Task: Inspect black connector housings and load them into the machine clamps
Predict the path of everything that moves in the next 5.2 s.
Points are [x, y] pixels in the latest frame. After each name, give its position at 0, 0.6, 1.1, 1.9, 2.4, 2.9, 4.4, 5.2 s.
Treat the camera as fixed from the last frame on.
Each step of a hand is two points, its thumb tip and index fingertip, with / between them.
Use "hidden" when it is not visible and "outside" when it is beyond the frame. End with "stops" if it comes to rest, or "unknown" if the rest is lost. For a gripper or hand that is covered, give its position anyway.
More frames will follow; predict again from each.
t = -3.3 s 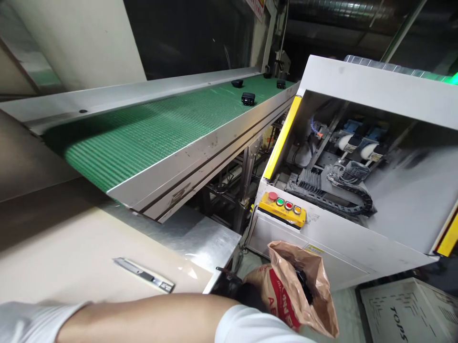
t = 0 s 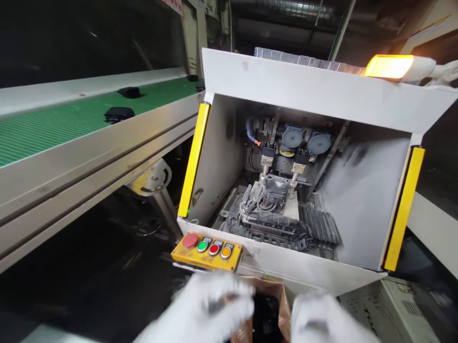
black connector housing: [268, 152] [270, 148] [270, 146] [230, 217] [196, 286] outside hidden hidden
black connector housing: [301, 159] [303, 154] [303, 153] [304, 153] [303, 153] [304, 152] outside hidden
right hand: [289, 313]/[292, 318] [289, 156]/[292, 155] [290, 157]/[292, 155] [290, 157]/[294, 155] [290, 155]/[295, 154] [290, 155]/[294, 153] outside unknown

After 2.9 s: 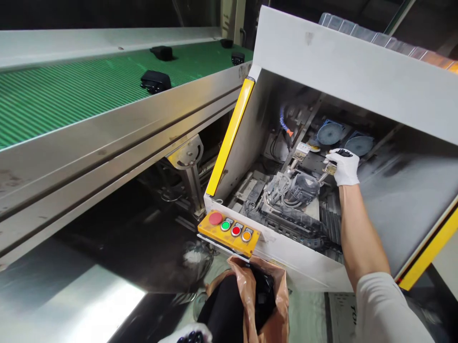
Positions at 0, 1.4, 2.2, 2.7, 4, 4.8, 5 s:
black connector housing: [344, 154] outside hidden hidden hidden hidden hidden
black connector housing: hidden hidden hidden hidden [220, 334] [307, 139] [308, 140]
black connector housing: hidden hidden hidden hidden outside [338, 156] [337, 156]
right hand: [327, 154]/[331, 153] outside unknown

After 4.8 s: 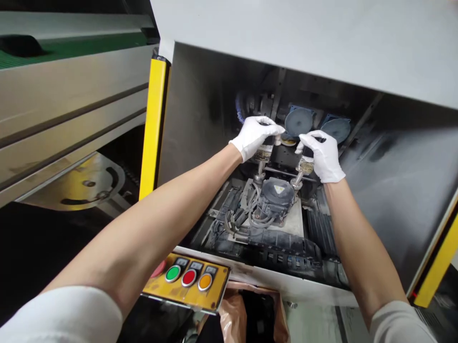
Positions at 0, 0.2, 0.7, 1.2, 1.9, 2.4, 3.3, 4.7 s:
black connector housing: [267, 131] [269, 132] [267, 134] [267, 140] [268, 141] [267, 140] [270, 139] hidden
black connector housing: [312, 147] [311, 147] [311, 147] [311, 150] [310, 151] [308, 148] [373, 61] hidden
left hand: [285, 130]/[278, 132] [287, 131]/[281, 134] [286, 135]/[279, 138] [279, 118]/[281, 135] [276, 126]/[277, 135] stops
right hand: [300, 135]/[306, 139] [301, 136]/[305, 140] [299, 139]/[304, 142] [309, 129]/[301, 143] [308, 128]/[303, 140] [307, 127]/[304, 142] [307, 88]/[318, 91] unknown

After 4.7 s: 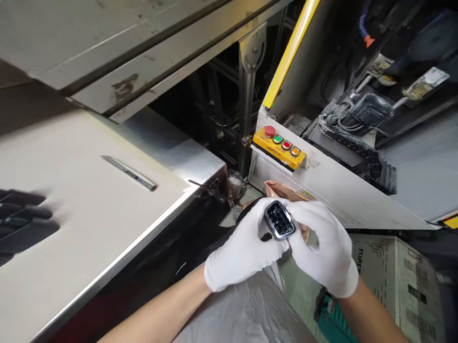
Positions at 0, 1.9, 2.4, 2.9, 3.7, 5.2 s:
black connector housing: [279, 220] [228, 227] [372, 131] outside [446, 66] [430, 76]
left hand: [292, 249]/[290, 209] [232, 262]/[238, 230] [289, 211]/[284, 213] unknown
right hand: [296, 223]/[285, 211] [232, 236]/[218, 241] unknown

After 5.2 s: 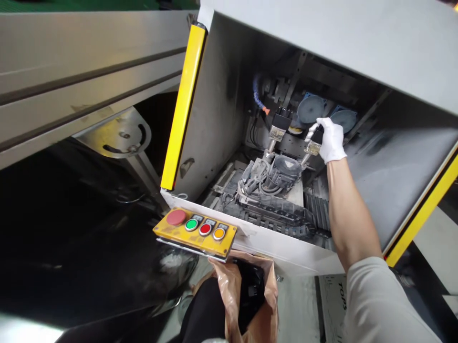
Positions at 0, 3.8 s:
right hand: [318, 112]/[318, 125] outside

